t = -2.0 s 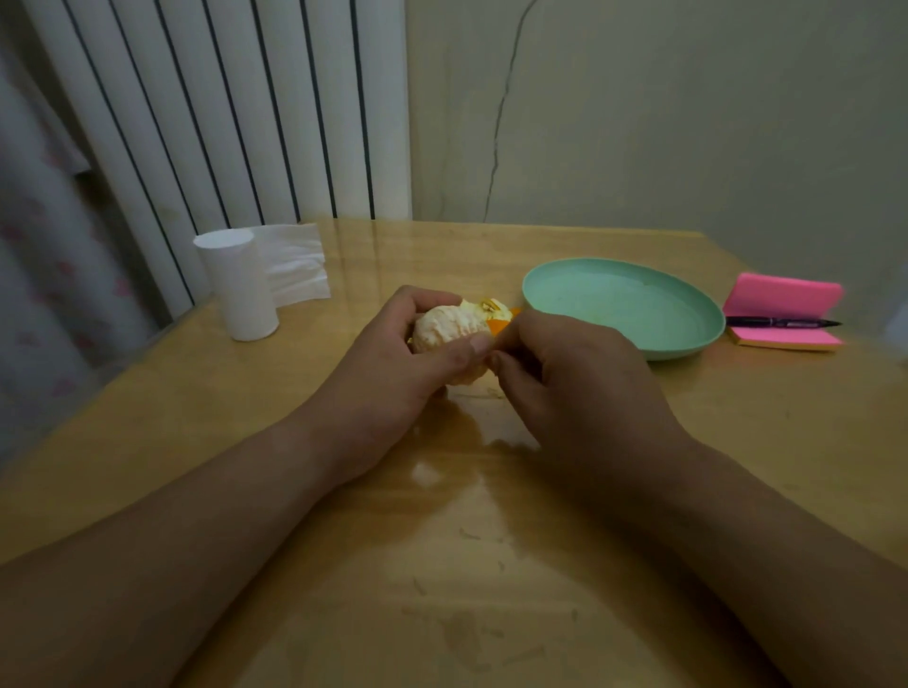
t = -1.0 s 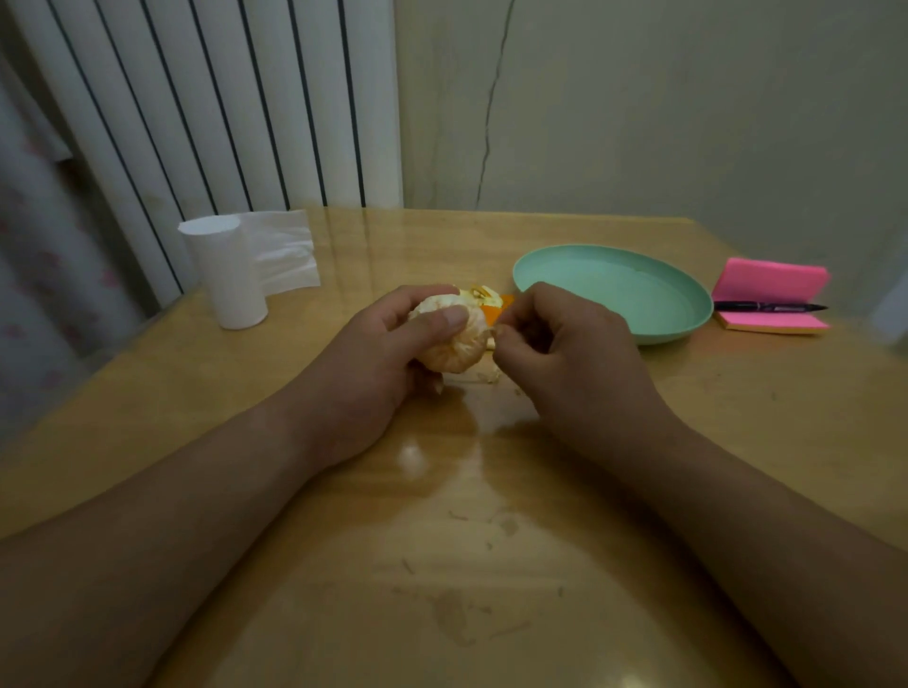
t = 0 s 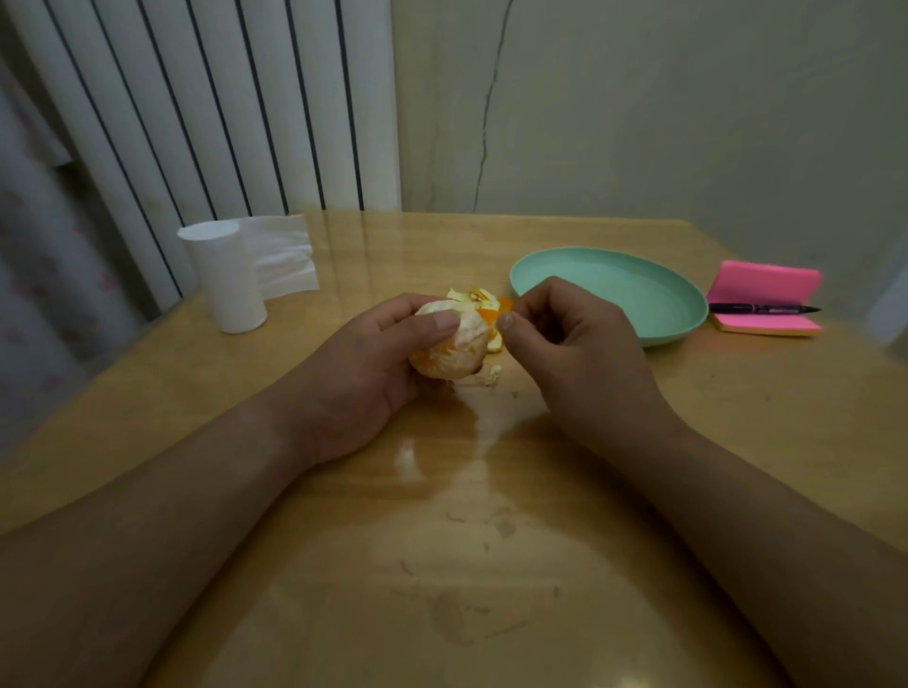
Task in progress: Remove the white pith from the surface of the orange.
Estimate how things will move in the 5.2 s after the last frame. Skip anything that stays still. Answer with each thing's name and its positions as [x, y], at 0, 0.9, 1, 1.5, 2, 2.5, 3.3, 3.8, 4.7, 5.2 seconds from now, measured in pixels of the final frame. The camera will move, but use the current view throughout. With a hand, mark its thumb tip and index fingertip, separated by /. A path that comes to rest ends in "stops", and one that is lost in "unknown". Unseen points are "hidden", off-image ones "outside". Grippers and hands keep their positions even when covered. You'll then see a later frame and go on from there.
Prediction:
peeled orange: [448, 339] [434, 335] [434, 335] [435, 338] [440, 341] [428, 325] [442, 334] [445, 327] [442, 328] [447, 334]
left hand: [452, 323]/[470, 318] [425, 307]/[460, 313] [427, 306]/[459, 314] [429, 315]/[463, 321] [438, 318]/[449, 324] [423, 300]/[447, 308] [441, 322]/[460, 308] [452, 315]/[456, 305] [455, 314]/[453, 306] [471, 318]/[456, 314]
right hand: [506, 319]/[516, 337] [488, 340]/[494, 346] [494, 343]/[492, 332] [478, 339]/[481, 328] [494, 337]/[499, 344] [496, 339]/[502, 348] [479, 337]/[486, 343] [486, 333]/[486, 326] [488, 334]/[486, 329] [493, 335]/[505, 342]

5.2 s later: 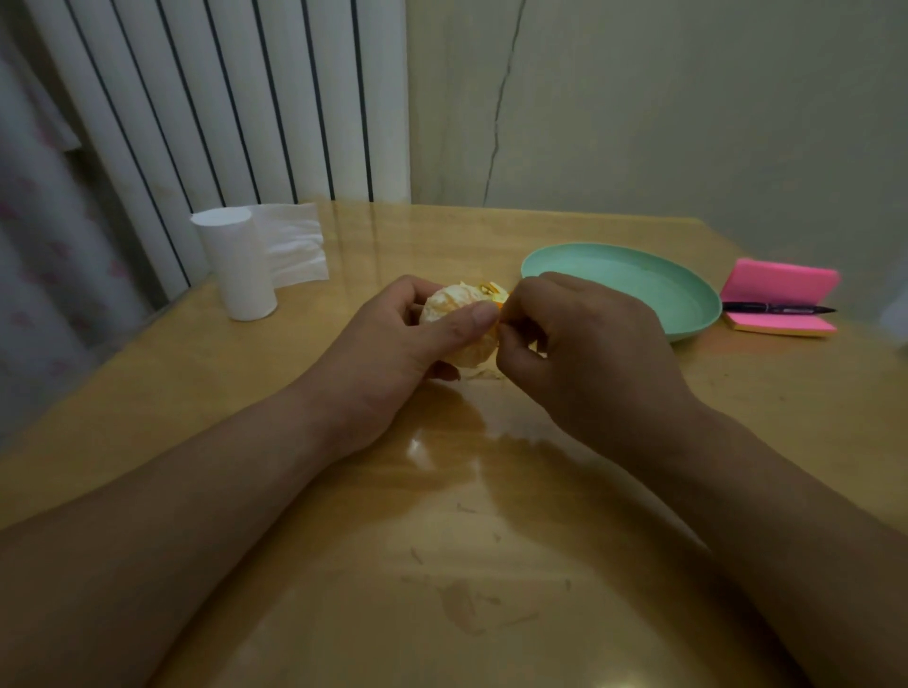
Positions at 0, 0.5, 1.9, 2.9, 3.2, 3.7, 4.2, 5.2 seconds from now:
peeled orange: [460, 325] [466, 324] [464, 320] [476, 322] [475, 321] [467, 324] [453, 337] [443, 334]
left hand: [485, 309]/[468, 305] [465, 303]/[484, 304] [486, 305]/[464, 293] [462, 304]/[489, 295] [459, 304]/[489, 295] [451, 305]/[487, 299] [470, 330]/[492, 316] [435, 313]/[476, 303]
right hand: [506, 327]/[519, 334] [522, 307]/[522, 329] [503, 323]/[511, 325] [515, 313]/[516, 324] [523, 313]/[520, 324] [531, 310]/[527, 320] [489, 321]/[499, 327] [502, 336]/[518, 342]

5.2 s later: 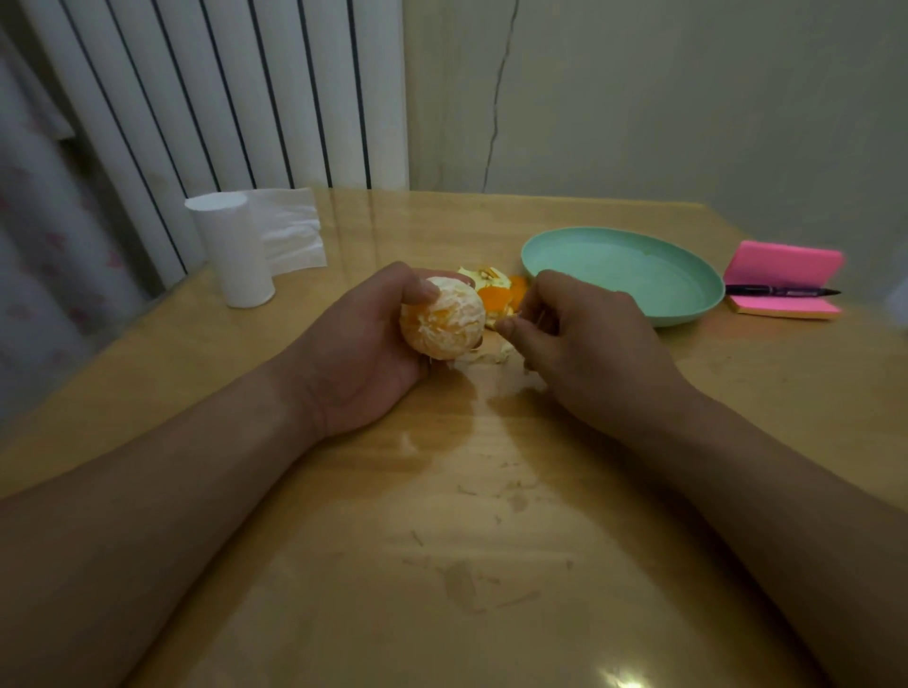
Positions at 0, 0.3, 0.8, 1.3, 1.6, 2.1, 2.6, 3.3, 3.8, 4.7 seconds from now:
peeled orange: [443, 318] [443, 318] [445, 314] [451, 312] [451, 312] [458, 318] [444, 310] [447, 310] [453, 320] [461, 321]
left hand: [434, 296]/[476, 286] [432, 297]/[476, 285] [442, 292]/[482, 287] [448, 292]/[474, 280] [465, 300]/[473, 261] [469, 296]/[489, 276] [456, 255]/[474, 288] [432, 244]/[485, 291] [451, 258]/[482, 305] [455, 262]/[490, 305]
right hand: [502, 319]/[518, 326] [506, 319]/[509, 314] [477, 321]/[490, 311] [498, 308]/[502, 292] [495, 311]/[495, 306] [517, 303]/[518, 310] [492, 308]/[489, 298] [484, 312]/[491, 299] [483, 306]/[491, 313] [481, 318]/[498, 316]

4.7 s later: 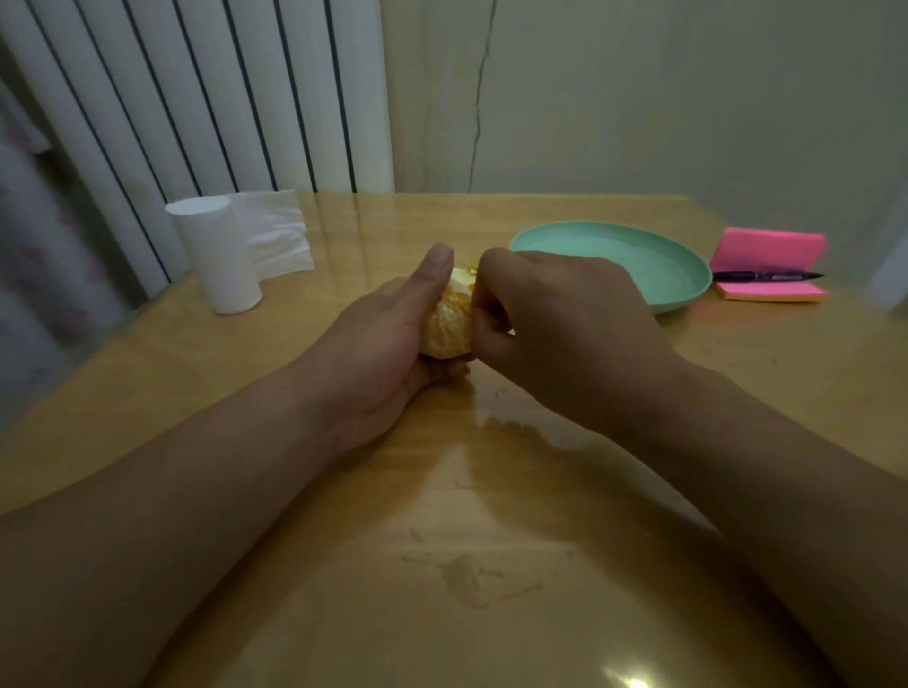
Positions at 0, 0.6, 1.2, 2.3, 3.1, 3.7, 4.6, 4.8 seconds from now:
peeled orange: [451, 315] [445, 316] [455, 315] [456, 311] [429, 305] [440, 307] [437, 299] [443, 298]
left hand: [443, 255]/[480, 298] [435, 252]/[473, 294] [445, 253]/[479, 286] [445, 248]/[472, 285] [424, 266]/[457, 275] [436, 270]/[466, 277] [446, 251]/[449, 252] [456, 249]/[458, 247]
right hand: [471, 310]/[488, 308] [480, 308]/[479, 303] [493, 309]/[508, 308] [490, 305]/[507, 304] [462, 302]/[480, 310] [474, 311]/[482, 315] [474, 307]/[487, 312] [480, 310]/[497, 316]

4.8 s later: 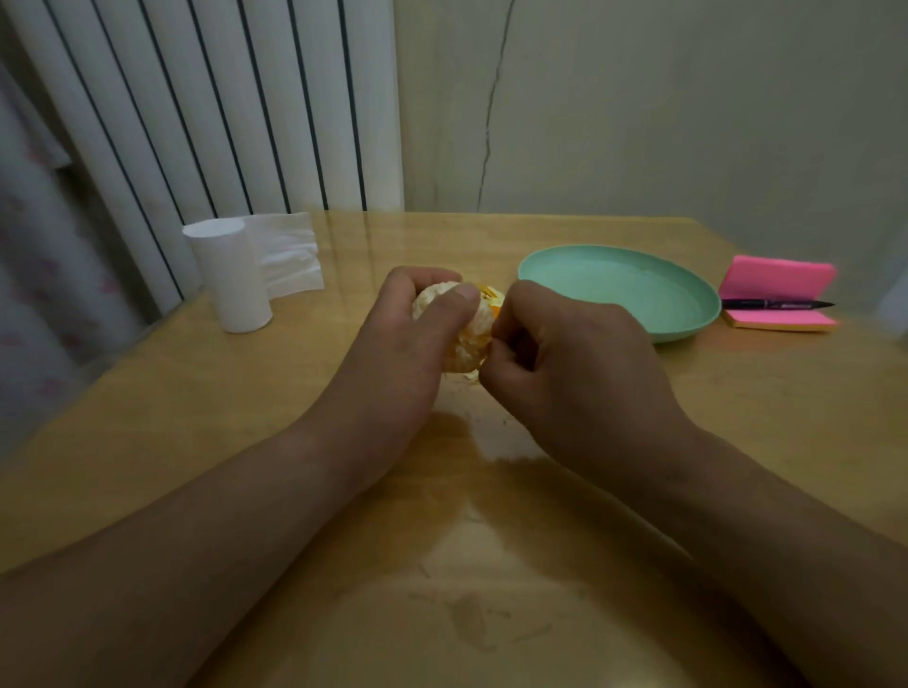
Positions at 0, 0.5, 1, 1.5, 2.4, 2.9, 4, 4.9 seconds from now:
left hand: [468, 280]/[469, 276] [453, 295]/[476, 291] [429, 284]/[464, 287] [431, 288]/[462, 294] [438, 285]/[471, 296] [456, 289]/[468, 290] [433, 283]/[462, 292] [474, 298]/[468, 284]
right hand: [490, 339]/[508, 346] [489, 342]/[507, 349] [513, 323]/[519, 337] [485, 323]/[490, 325] [499, 323]/[498, 323] [493, 328]/[508, 333] [489, 327]/[494, 325] [498, 330]/[504, 337]

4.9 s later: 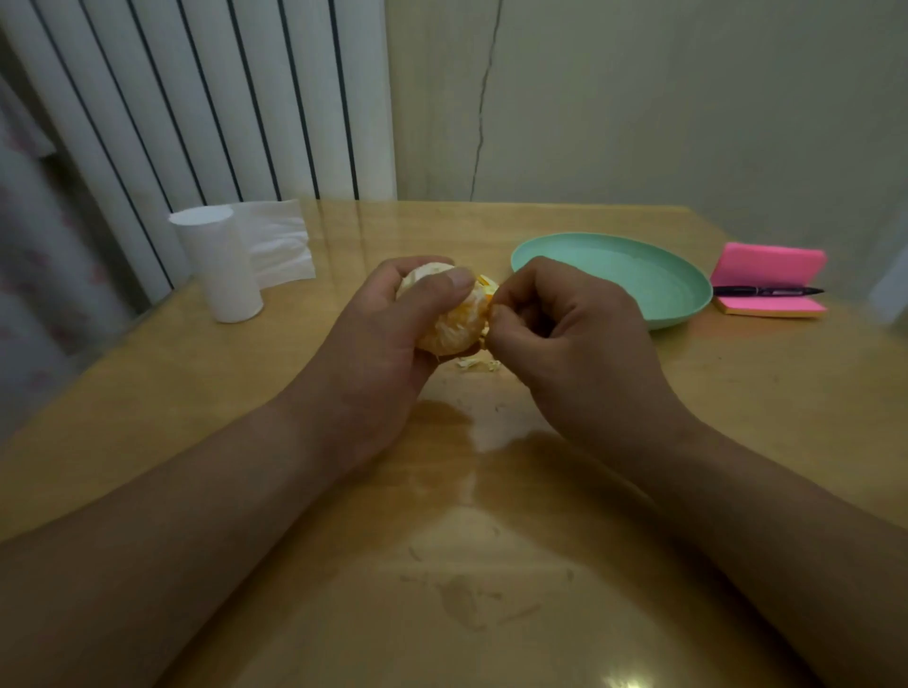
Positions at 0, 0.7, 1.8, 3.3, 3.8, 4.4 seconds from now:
left hand: [464, 284]/[459, 271] [432, 272]/[453, 277] [420, 277]/[453, 272] [436, 275]/[449, 274] [444, 281]/[465, 284] [427, 269]/[453, 280]
right hand: [489, 317]/[494, 324] [493, 308]/[484, 322] [485, 306]/[481, 327] [471, 331]/[477, 316] [479, 335]/[488, 329] [468, 319]/[476, 340]

